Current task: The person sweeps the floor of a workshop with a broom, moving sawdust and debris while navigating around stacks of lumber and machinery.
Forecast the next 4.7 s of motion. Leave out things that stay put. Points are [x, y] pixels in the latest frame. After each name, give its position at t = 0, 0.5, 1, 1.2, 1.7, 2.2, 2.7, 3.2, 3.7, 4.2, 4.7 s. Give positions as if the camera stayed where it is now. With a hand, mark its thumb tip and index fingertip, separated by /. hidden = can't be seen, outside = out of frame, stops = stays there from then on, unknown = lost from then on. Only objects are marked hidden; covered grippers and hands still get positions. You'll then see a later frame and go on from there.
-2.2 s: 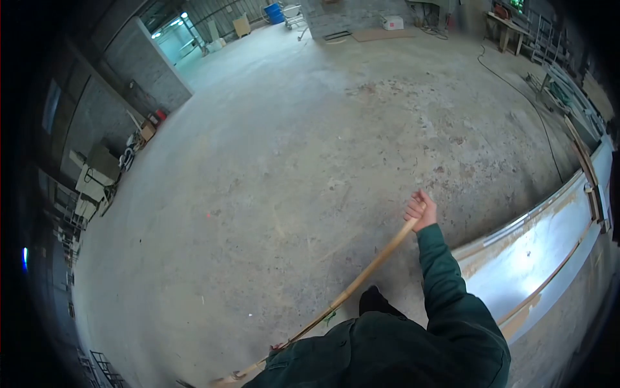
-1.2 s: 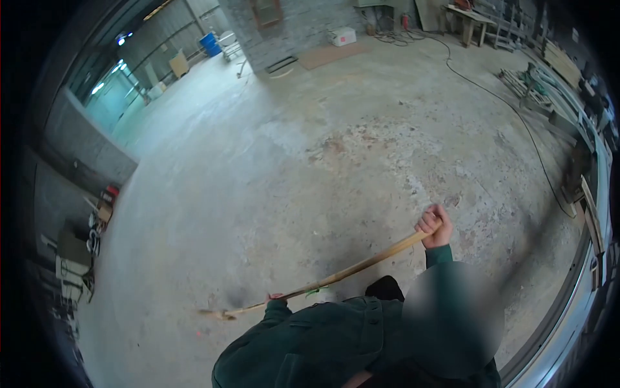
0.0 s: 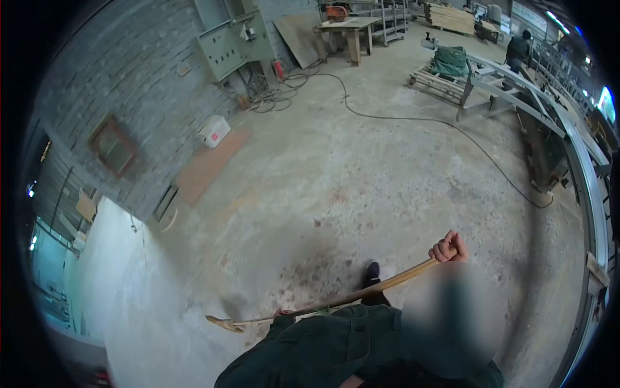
straw broom with long wooden handle: [331, 305] [339, 159] [333, 95] [345, 76] [350, 55] [367, 34] [384, 23] [395, 17] [409, 7] [417, 11] [426, 12]
left hand: [278, 306]/[280, 311] [291, 213]/[292, 217] [304, 137]/[304, 137] [316, 108]/[318, 108] [322, 88]/[322, 88] [351, 59]/[350, 58] [376, 43]/[374, 43] [393, 29]/[392, 28] [403, 25]/[403, 27] [385, 37]/[385, 37] [412, 24]/[412, 24]
right hand: [460, 233]/[449, 239] [401, 71]/[396, 77] [385, 40]/[381, 43] [393, 37]/[389, 39] [380, 18]/[378, 20] [390, 8]/[388, 9] [399, 0]/[399, 2] [406, 1]/[407, 1] outside [420, 4]/[420, 6] [425, 4]/[426, 5]

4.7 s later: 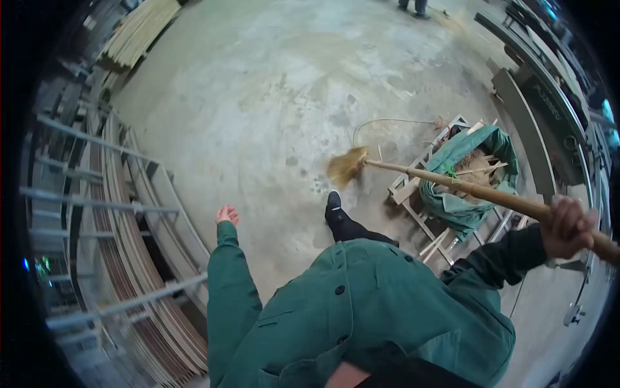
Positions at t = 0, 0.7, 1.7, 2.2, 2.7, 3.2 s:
straw broom with long wooden handle: [446, 180] outside outside outside outside outside
left hand: [229, 209]/[232, 210] [232, 159]/[234, 161] [225, 60]/[227, 61] [229, 38]/[232, 38] unknown
right hand: [590, 244]/[581, 227] outside outside outside unknown

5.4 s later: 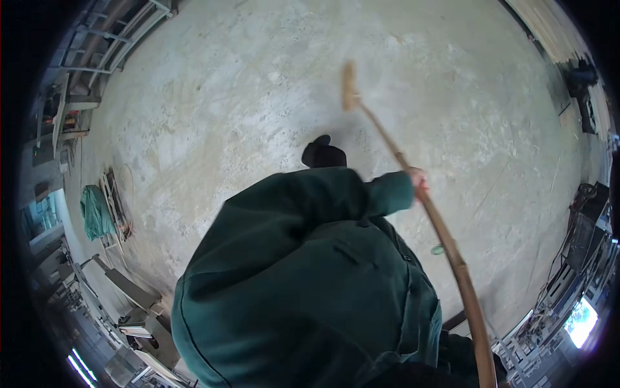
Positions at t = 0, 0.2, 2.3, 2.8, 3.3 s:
straw broom with long wooden handle: [446, 241] [383, 119] outside hidden hidden
left hand: [420, 172]/[419, 177] [337, 108]/[337, 111] outside unknown
right hand: outside [535, 194]/[528, 195] unknown

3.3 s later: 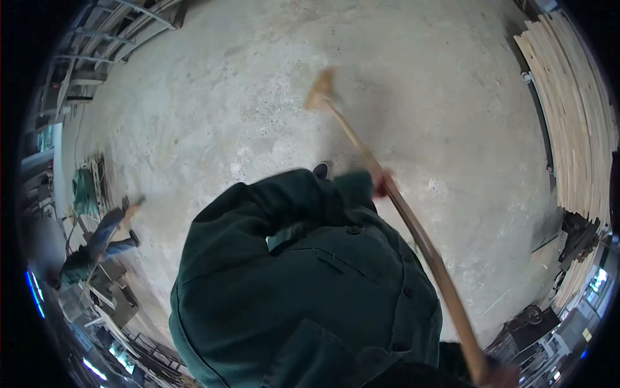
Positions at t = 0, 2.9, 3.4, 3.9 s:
straw broom with long wooden handle: hidden hidden [515, 73] [550, 125]

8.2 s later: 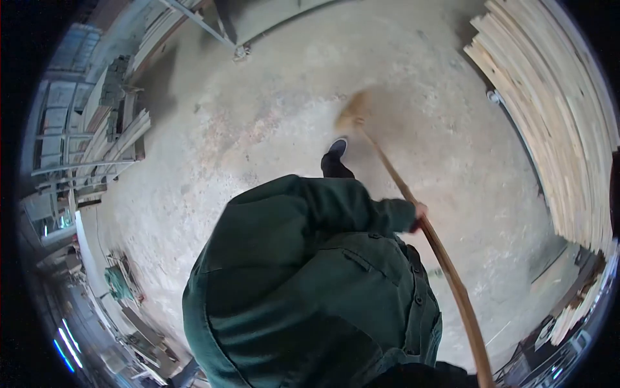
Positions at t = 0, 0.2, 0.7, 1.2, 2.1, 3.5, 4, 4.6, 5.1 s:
straw broom with long wooden handle: [444, 260] [374, 129] [348, 23] outside [460, 46] [451, 140] [424, 138] [464, 197] [430, 173]
left hand: [427, 213]/[422, 219] [348, 114]/[345, 119] [344, 47]/[343, 52] [347, 7]/[346, 11] [436, 58]/[433, 62] [429, 147]/[429, 146] [398, 124]/[394, 129] [453, 189]/[451, 196] [397, 149]/[392, 153]
right hand: outside [530, 233]/[518, 235] outside outside unknown

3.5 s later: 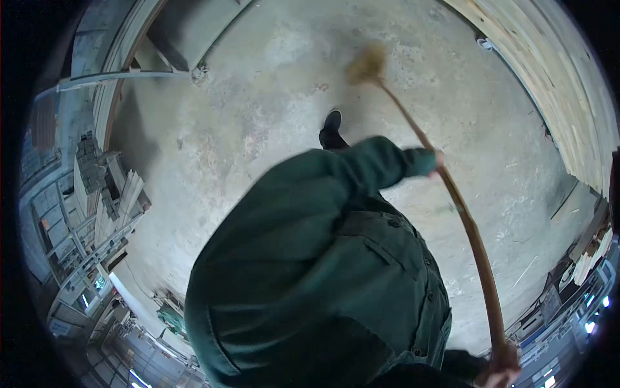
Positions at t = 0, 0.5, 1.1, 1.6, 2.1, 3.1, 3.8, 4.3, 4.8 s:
straw broom with long wooden handle: [459, 202] [430, 239] [468, 261] [436, 249] [478, 294] [531, 257] [491, 13] [553, 48] [537, 56]
left hand: [434, 168]/[434, 166] [401, 178]/[397, 185] [461, 214]/[460, 223] [402, 194]/[398, 200] [476, 254]/[472, 258] [509, 200]/[505, 203] [445, 22]/[444, 21] [516, 37]/[515, 40] [506, 60]/[503, 59]
right hand: [504, 366]/[501, 361] [501, 382]/[507, 373] outside [506, 360]/[508, 355] outside outside unknown

